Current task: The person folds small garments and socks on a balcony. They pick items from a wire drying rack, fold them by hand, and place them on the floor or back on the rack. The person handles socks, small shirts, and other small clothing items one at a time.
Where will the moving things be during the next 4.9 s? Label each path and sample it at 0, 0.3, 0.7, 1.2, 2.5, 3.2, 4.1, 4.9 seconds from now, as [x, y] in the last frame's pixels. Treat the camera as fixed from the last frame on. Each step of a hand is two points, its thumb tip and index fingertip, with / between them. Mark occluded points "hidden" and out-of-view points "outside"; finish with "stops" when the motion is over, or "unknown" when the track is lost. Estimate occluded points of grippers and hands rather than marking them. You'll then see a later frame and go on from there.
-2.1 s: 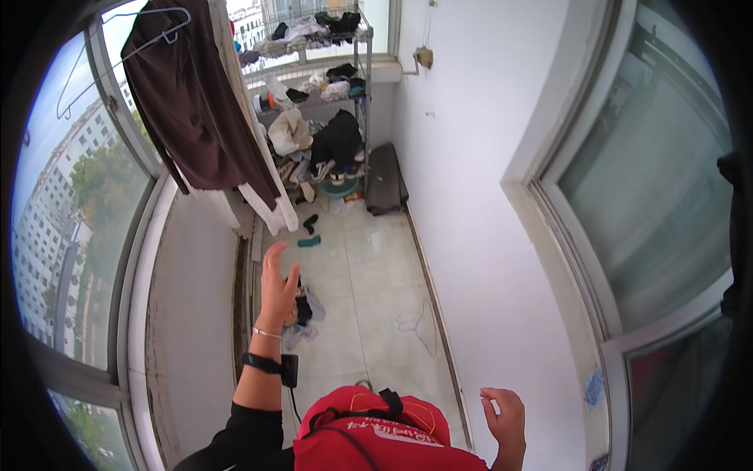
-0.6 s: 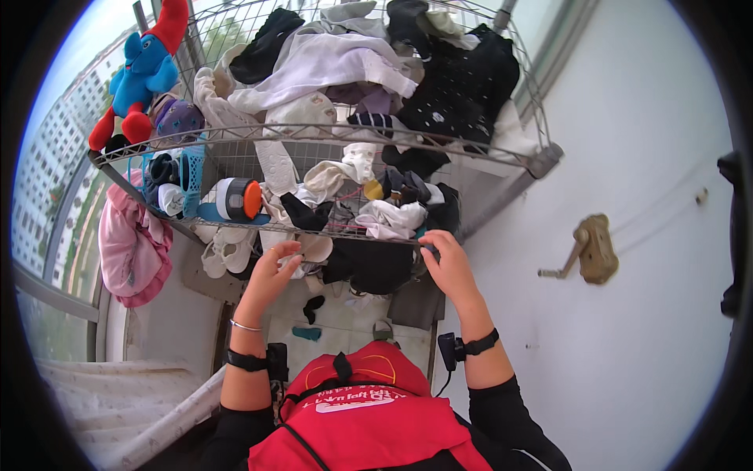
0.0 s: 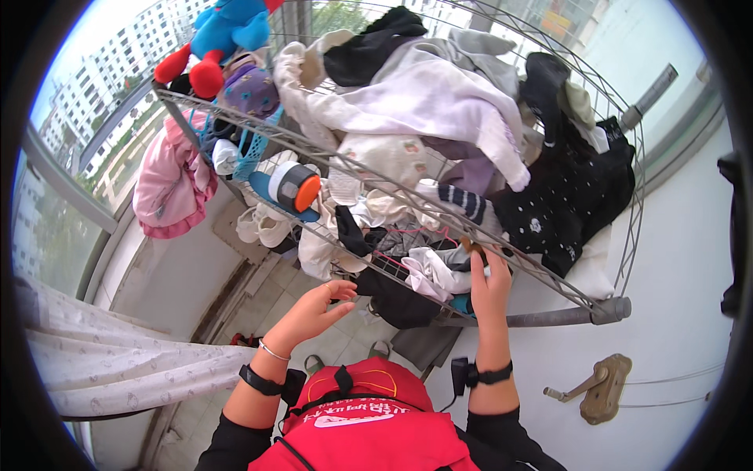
gray sock with yellow toe and heel: [473, 245] [373, 282] [321, 311] [302, 312] [364, 331] [428, 239] [419, 242] [419, 242]
dark gray sock: hidden [369, 322] [368, 369] [379, 364] [350, 336] hidden hidden hidden
white sock with gray dots: [442, 266] [442, 266] [442, 266] [442, 266] [442, 266] [442, 266] [395, 302] [354, 307]
left hand: [353, 307]/[354, 288] [355, 317]/[343, 255] [295, 293]/[288, 261] [253, 286]/[248, 282] [321, 318]/[325, 323] [410, 232]/[402, 216] [383, 335]/[384, 282] [323, 309]/[319, 308]
right hand: [472, 257]/[476, 244] [381, 314]/[377, 287] [371, 330]/[351, 316] [372, 314]/[357, 304] [422, 327]/[412, 314] [470, 305]/[483, 281] [412, 285]/[402, 277] [386, 305]/[387, 285]

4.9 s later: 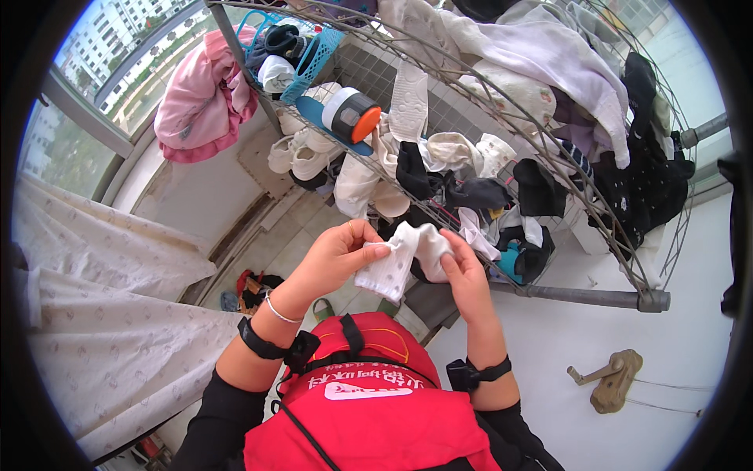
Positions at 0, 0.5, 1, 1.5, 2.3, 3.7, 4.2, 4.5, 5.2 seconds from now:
white sock with gray dots: [406, 253] [397, 263] [395, 274] [411, 261] [397, 262] [381, 237] [388, 238] [384, 248] [366, 238]
left hand: [383, 251]/[377, 250] [402, 284]/[387, 247] [405, 300]/[395, 270] [390, 262]/[391, 249] [389, 250]/[385, 248] [376, 231]/[385, 225] [388, 261]/[398, 223] [370, 249]/[381, 242] [364, 261]/[375, 239]
right hand: [443, 255]/[443, 235] [401, 276]/[406, 271] [401, 294]/[406, 284] [440, 259]/[427, 262] [406, 274]/[410, 258] [396, 256]/[405, 218] [424, 271]/[417, 244] [431, 273]/[423, 253] [415, 274]/[420, 256]

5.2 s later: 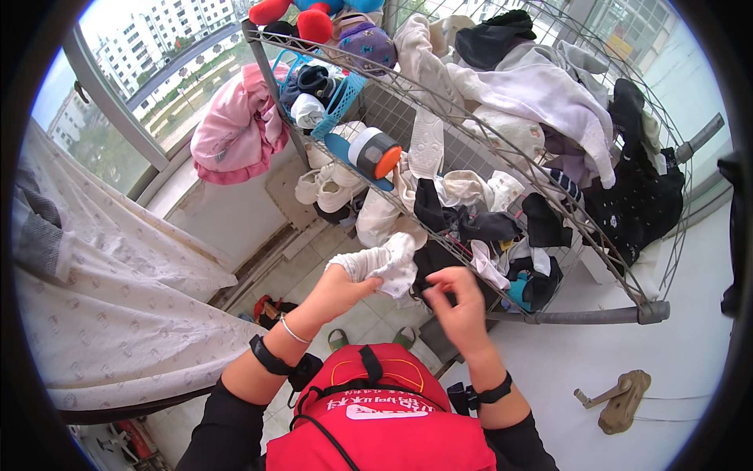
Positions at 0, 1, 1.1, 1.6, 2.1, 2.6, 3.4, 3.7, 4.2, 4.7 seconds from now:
white sock with gray dots: [384, 263] [388, 269] [389, 262] [384, 265] [411, 291] [403, 248] outside [409, 7] stops
beige gathered cloth: [425, 62] [425, 62] [425, 62] [425, 62] [425, 62] [425, 62] [425, 62] [428, 66] [542, 85] [637, 134]
left hand: [381, 282]/[392, 264] [417, 280]/[414, 268] [418, 284]/[419, 269] [410, 287]/[405, 271] [395, 263]/[367, 286] [398, 265]/[399, 237] [414, 8]/outside [435, 70]/[430, 39] [553, 45]/[574, 39] [627, 209]/[643, 175]
right hand: [427, 296]/[432, 279] [394, 285]/[398, 281] [395, 287]/[390, 281] [402, 279]/[402, 284] [437, 290]/[429, 274] [447, 283]/[451, 259] [507, 327]/[503, 320] [496, 319]/[492, 313] [482, 324]/[478, 317] [488, 330]/[484, 323]

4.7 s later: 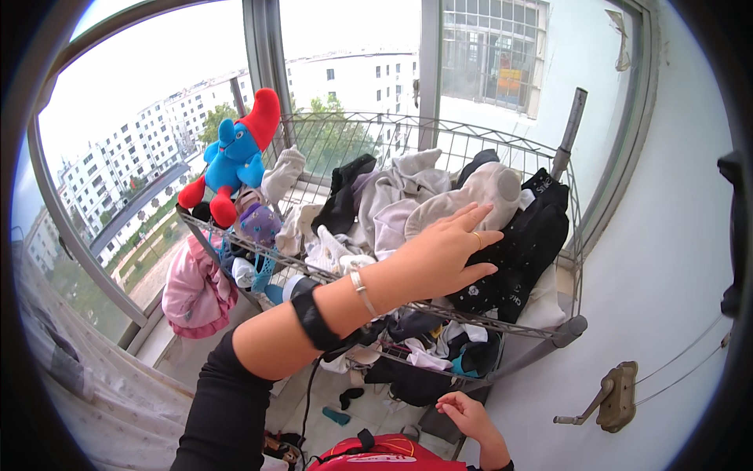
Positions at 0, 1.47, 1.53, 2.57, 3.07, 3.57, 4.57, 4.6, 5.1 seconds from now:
beige gathered cloth: [473, 200] [460, 218] stops
white fuzzy sock with blue motif: [333, 251] [399, 185] [401, 193] [384, 243] stops
pale pink sock: [425, 356] [425, 356] [425, 356] [422, 354] [437, 358] [347, 406] hidden hidden hidden
black sock with gray stripes: [480, 356] [480, 356] [480, 356] [480, 356] [480, 356] [480, 356] [452, 349] [438, 353] [381, 400]
left hand: [490, 269]/[499, 228] [382, 184]/[393, 164] [389, 191]/[388, 167] [283, 395]/[289, 391] [305, 405]/[310, 398] [336, 414]/[338, 412] [327, 417]/[326, 397] [340, 414]/[339, 388] [345, 392]/[343, 387]
right hand: [445, 406]/[440, 401] [429, 411]/[427, 405] [429, 412]/[427, 406] [431, 366]/[434, 350] [447, 347]/[439, 340] [379, 395]/[374, 393] [460, 361]/[450, 348] [448, 366]/[437, 354] [398, 408]/[405, 403]

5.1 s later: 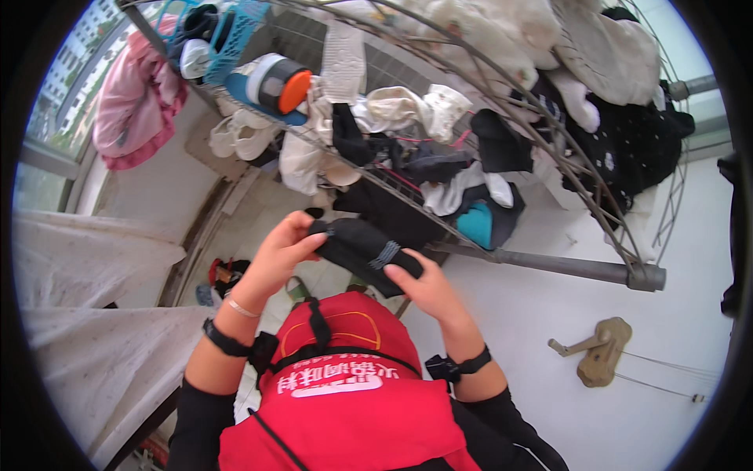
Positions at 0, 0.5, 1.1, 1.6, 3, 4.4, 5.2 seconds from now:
gray sock with yellow toe and heel: [433, 164] [433, 164] [433, 164] [433, 164] [369, 190] [370, 210] [362, 211]
dark gray sock: hidden hidden hidden hidden [458, 238] [429, 244] [430, 252]
black sock with gray stripes: [367, 253] [368, 243] [450, 182] [449, 189] stops
left hand: [320, 236]/[317, 227] [305, 262]/[295, 252] [355, 221]/[358, 215] [322, 196]/[325, 183] [344, 188]/[370, 174] [352, 221]/[367, 236] [350, 242]/[363, 237]
right hand: [388, 269]/[393, 259] [420, 248]/[416, 247] [467, 203]/[473, 180] [467, 182]/[468, 161] [469, 245]/[474, 252] [428, 264]/[435, 248] [420, 287]/[425, 264]

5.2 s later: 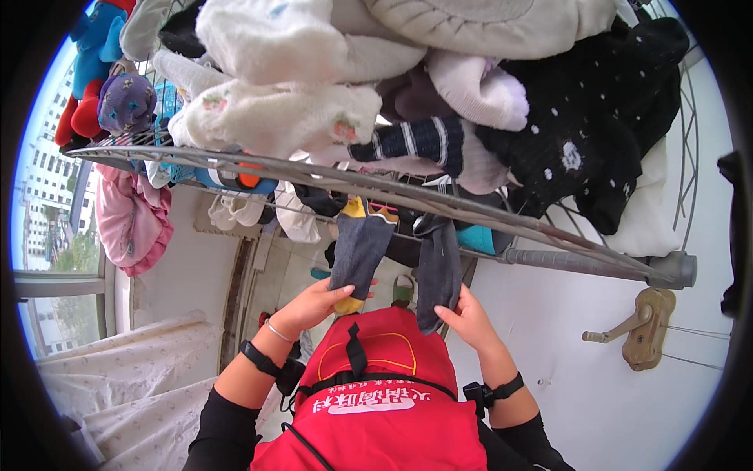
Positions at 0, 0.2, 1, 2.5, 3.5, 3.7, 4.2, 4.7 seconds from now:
gray sock with yellow toe and heel: [356, 253] [356, 253] [380, 269] [287, 366] hidden hidden hidden hidden
dark gray sock: [438, 271] [437, 271] [422, 282] [293, 356] hidden hidden hidden hidden
plain black sock: [318, 200] [318, 200] [318, 200] [318, 200] [320, 183] [333, 218] [363, 241] [394, 253]
left hand: [351, 287]/[366, 276] [348, 291]/[361, 280] [388, 320]/[395, 312] [287, 369]/[286, 370] [230, 278]/[238, 269] [261, 267]/[264, 244] [352, 262]/[355, 243] [337, 263]/[342, 280]
right hand: [436, 309]/[437, 283] [434, 311]/[434, 288] [404, 326]/[400, 310] [366, 278]/[366, 279] [339, 222]/[332, 197] [357, 224]/[346, 196] [385, 271]/[400, 204] [462, 234]/[466, 203]

